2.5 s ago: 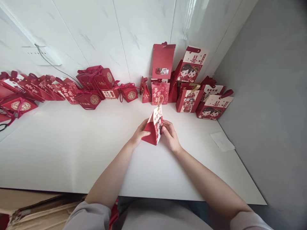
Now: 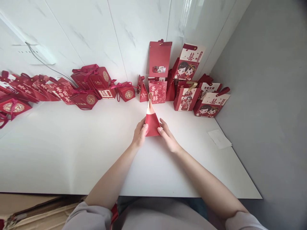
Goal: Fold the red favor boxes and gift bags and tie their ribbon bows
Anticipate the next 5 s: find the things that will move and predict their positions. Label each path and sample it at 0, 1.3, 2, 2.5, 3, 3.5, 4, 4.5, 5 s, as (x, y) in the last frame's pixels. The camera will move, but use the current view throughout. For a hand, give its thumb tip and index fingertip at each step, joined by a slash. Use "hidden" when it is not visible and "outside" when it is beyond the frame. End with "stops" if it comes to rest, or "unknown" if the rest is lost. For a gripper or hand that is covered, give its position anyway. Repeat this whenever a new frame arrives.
red favor box with cream top and gold loop: (152, 121) (155, 122) (155, 120) (148, 119) (144, 119) (156, 124) (155, 123) (150, 119) (147, 126)
left hand: (148, 123)/(151, 117) (137, 118)/(150, 122) (148, 123)/(157, 121) (136, 119)/(154, 118) (136, 118)/(154, 118) (148, 121)/(163, 123) (149, 122)/(164, 124) (152, 131)/(139, 112) (128, 125)/(130, 116)
right hand: (158, 127)/(160, 118) (160, 130)/(168, 115) (159, 135)/(150, 131) (162, 133)/(164, 123) (158, 133)/(159, 122) (153, 134)/(167, 115) (155, 133)/(163, 118) (152, 136)/(156, 123) (159, 128)/(160, 124)

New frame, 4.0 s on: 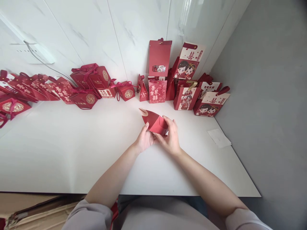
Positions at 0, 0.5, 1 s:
red favor box with cream top and gold loop: (155, 123) (150, 118) (147, 125)
left hand: (149, 122)/(164, 123) (152, 131)/(139, 111) (128, 124)/(130, 115)
right hand: (155, 133)/(163, 118) (152, 135)/(156, 122) (159, 127)/(160, 123)

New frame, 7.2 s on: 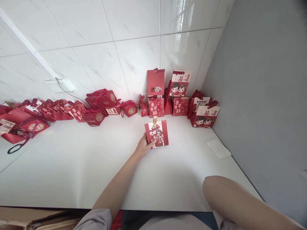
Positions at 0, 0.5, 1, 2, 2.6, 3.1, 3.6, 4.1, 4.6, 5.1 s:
red favor box with bride-and-groom panel and gold loop: (157, 134) (155, 132) (154, 132) (154, 133) (151, 132) (152, 131) stops
left hand: (155, 140)/(152, 132) (147, 134)/(150, 133) (146, 133)/(149, 133) (147, 134)/(150, 133) (143, 132)/(147, 132) (153, 137)/(149, 127) (155, 142)/(146, 126) (154, 141)/(145, 126) (146, 137)/(154, 129) (149, 138)/(155, 131)

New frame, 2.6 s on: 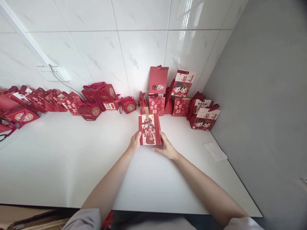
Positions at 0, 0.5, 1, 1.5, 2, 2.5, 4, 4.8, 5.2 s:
left hand: (141, 131)/(146, 130) (152, 136)/(148, 125) (154, 142)/(145, 125) (153, 140)/(145, 124) (146, 136)/(153, 128) (148, 137)/(154, 130) (153, 139)/(144, 127) (149, 136)/(151, 132) (145, 131)/(150, 131)
right hand: (153, 147)/(157, 129) (159, 143)/(157, 133) (159, 139)/(160, 146) (159, 139)/(157, 140) (158, 145)/(158, 130) (157, 145)/(161, 129) (163, 137)/(163, 129) (165, 135)/(162, 128) (161, 138)/(161, 130)

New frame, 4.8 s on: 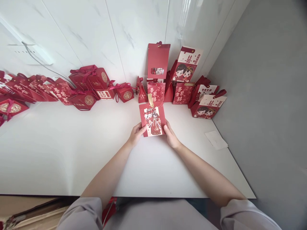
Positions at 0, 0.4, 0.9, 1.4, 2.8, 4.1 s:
red favor box with bride-and-groom panel and gold loop: (153, 120) (151, 120) (151, 120) (151, 121) (147, 120) (155, 127)
left hand: (146, 126)/(149, 122) (142, 121)/(148, 121) (143, 122)/(148, 120) (142, 122)/(146, 123) (141, 121)/(140, 115) (152, 136)/(146, 116)
right hand: (164, 125)/(161, 117) (160, 128)/(160, 119) (159, 129)/(160, 119) (159, 128)/(159, 116) (158, 138)/(161, 122) (161, 131)/(159, 124)

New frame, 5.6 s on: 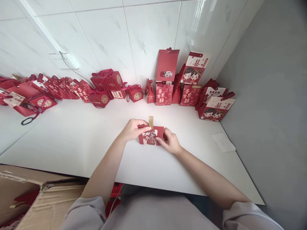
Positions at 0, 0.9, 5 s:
red favor box with bride-and-groom panel and gold loop: (152, 135) (140, 132) hidden
left hand: (151, 127)/(150, 130) (140, 122)/(129, 125) unknown
right hand: (157, 138)/(159, 136) (145, 165)/(139, 160) (149, 145)/(144, 140)

